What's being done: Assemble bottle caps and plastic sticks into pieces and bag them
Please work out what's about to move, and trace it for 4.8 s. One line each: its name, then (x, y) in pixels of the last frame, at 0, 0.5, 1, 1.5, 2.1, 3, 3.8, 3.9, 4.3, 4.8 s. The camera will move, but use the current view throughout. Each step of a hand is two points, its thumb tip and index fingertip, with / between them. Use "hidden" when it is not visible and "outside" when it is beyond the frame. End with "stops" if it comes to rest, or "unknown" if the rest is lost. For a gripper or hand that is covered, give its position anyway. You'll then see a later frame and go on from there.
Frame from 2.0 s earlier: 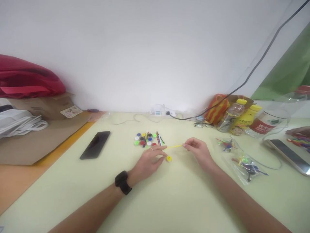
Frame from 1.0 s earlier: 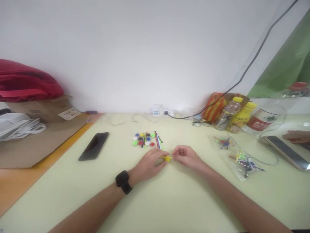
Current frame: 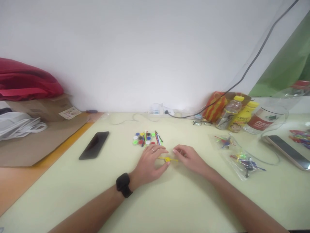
yellow plastic stick: (168, 159) (168, 158) (168, 158) (168, 158) (168, 158) (168, 158) (173, 161) (177, 160) (188, 152) (199, 144)
white cap: (148, 142) (148, 142) (148, 142) (148, 142) (147, 144) (153, 150) (154, 148) (155, 149) (167, 163) (167, 164)
left hand: (167, 162)/(169, 155) (158, 149)/(160, 146) (155, 146)/(156, 140) (150, 145)/(152, 141) (150, 144)/(149, 144) (156, 150)/(158, 146) (155, 149)/(159, 147) (156, 150)/(160, 148) (168, 165)/(171, 160) (159, 150)/(160, 146)
right hand: (173, 152)/(173, 155) (178, 143)/(186, 160) (177, 145)/(180, 158) (179, 144)/(181, 155) (178, 145)/(181, 156) (177, 149)/(178, 155) (175, 160)/(171, 164) (179, 156)/(178, 160) (188, 146)/(185, 147) (170, 158)/(161, 153)

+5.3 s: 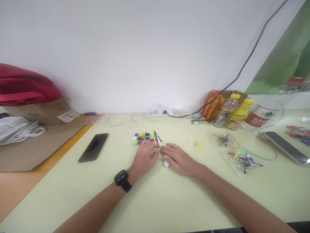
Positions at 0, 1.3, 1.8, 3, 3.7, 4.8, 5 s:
white cap: (166, 164) (166, 164) (168, 157) stops
white plastic stick: (159, 146) (164, 150) (162, 150) (169, 156) stops
left hand: (158, 150)/(159, 150) (160, 154)/(162, 155) (161, 151)/(164, 151) (165, 161)/(169, 160) (160, 153)/(162, 147) (150, 146)/(154, 143) (151, 149)/(155, 142)
right hand: (166, 158)/(159, 151) (171, 155)/(164, 150) (169, 161)/(170, 158) (171, 156)/(172, 156) (177, 148)/(176, 149) (186, 140)/(191, 153) (185, 141)/(190, 154)

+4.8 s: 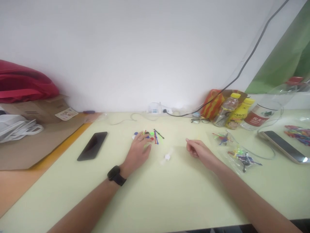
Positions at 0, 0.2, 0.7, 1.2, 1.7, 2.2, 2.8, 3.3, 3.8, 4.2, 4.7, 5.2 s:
white plastic stick: (168, 156) (168, 156) (168, 156) (168, 156) (168, 156) (168, 156) (168, 156) (184, 145) (187, 144) (189, 143) (192, 142) (192, 142)
red plastic stick: (155, 137) (155, 137) (155, 137) (155, 137) (155, 137) (155, 137) (155, 137) (155, 137) (156, 151) (156, 159) (162, 156) (162, 157)
left hand: (149, 145)/(153, 142) (150, 147)/(154, 141) (150, 147)/(154, 144) (150, 149)/(154, 149) (153, 150)/(156, 151) (154, 151)/(156, 151) (154, 151)/(157, 150) (154, 151)/(155, 142) (154, 150)/(155, 150) (157, 154)/(156, 156) (158, 157)/(159, 158) (158, 156)/(161, 159)
right hand: (185, 139)/(190, 152) (184, 140)/(190, 152) (183, 141)/(188, 153) (181, 144)/(186, 155) (181, 145)/(186, 156) (180, 146)/(186, 157) (176, 159)/(170, 154) (185, 148)/(182, 149) (184, 147)/(183, 148) (180, 151)/(179, 153) (179, 155)/(178, 157) (179, 155)/(178, 159)

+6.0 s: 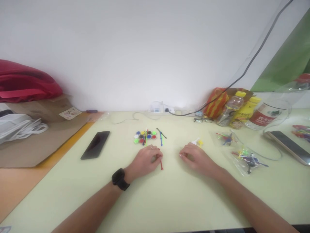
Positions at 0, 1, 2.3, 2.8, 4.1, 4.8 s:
red plastic stick: (161, 162) (156, 143) (152, 146) (152, 147) (164, 156) (168, 158)
red cap: (154, 137) (154, 137) (154, 137) (154, 137) (169, 160) (168, 161)
left hand: (160, 157)/(162, 160) (155, 146)/(155, 149) (151, 151)/(150, 155) (153, 151)/(150, 155) (157, 164)/(155, 166) (164, 162)/(162, 165)
right hand: (182, 156)/(182, 159) (182, 157)/(182, 160) (183, 158)/(182, 161) (183, 158)/(182, 161) (172, 170)/(171, 163) (173, 157)/(174, 160)

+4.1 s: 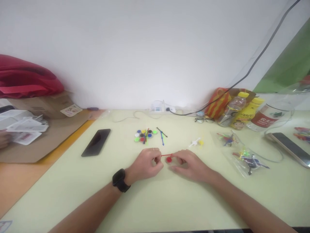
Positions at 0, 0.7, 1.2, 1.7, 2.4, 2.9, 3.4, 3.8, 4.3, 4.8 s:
red plastic stick: (165, 155) (169, 157) (169, 156) (170, 158) (171, 155) stops
blue plastic stick: (162, 138) (162, 138) (162, 138) (162, 138) (162, 138) (162, 138) (162, 138) (163, 141) (158, 144) (156, 147)
left hand: (158, 163)/(156, 165) (165, 161)/(163, 164) (165, 158)/(170, 160) (165, 160)/(172, 162) (166, 163)/(171, 160) (162, 157)/(165, 146) (157, 148)/(160, 143) (159, 147)/(164, 139) (156, 144)/(160, 138) (155, 147)/(157, 149)
right hand: (172, 169)/(171, 162) (174, 157)/(174, 160) (176, 154)/(174, 156) (177, 159)/(174, 158) (176, 154)/(176, 159) (178, 151)/(180, 156) (184, 144)/(190, 157) stops

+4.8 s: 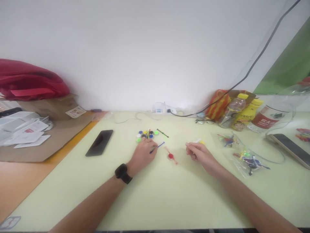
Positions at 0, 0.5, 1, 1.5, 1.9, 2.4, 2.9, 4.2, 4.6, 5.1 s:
blue plastic stick: (157, 147) (146, 139) (144, 137) (146, 137) (151, 140) (153, 145) (155, 147) (165, 155) (167, 150) (170, 155)
blue cap: (151, 136) (151, 136) (151, 136) (151, 136) (155, 141) (159, 148) (160, 149) (173, 156) (171, 158) (171, 158)
left hand: (156, 147)/(158, 149) (148, 139)/(151, 137) (145, 138)/(147, 137) (145, 139)/(148, 138) (147, 141)/(150, 141) (148, 144)/(152, 145) (149, 145)/(153, 146) (162, 154)/(167, 156) (164, 152)/(168, 152) (166, 157)/(169, 158)
right hand: (186, 143)/(190, 155) (186, 143)/(190, 155) (186, 143)/(190, 155) (185, 143)/(189, 156) (185, 143)/(189, 156) (184, 144)/(188, 156) (184, 144)/(188, 157) (177, 160)/(173, 153) (176, 159)/(174, 148) (178, 157)/(176, 158)

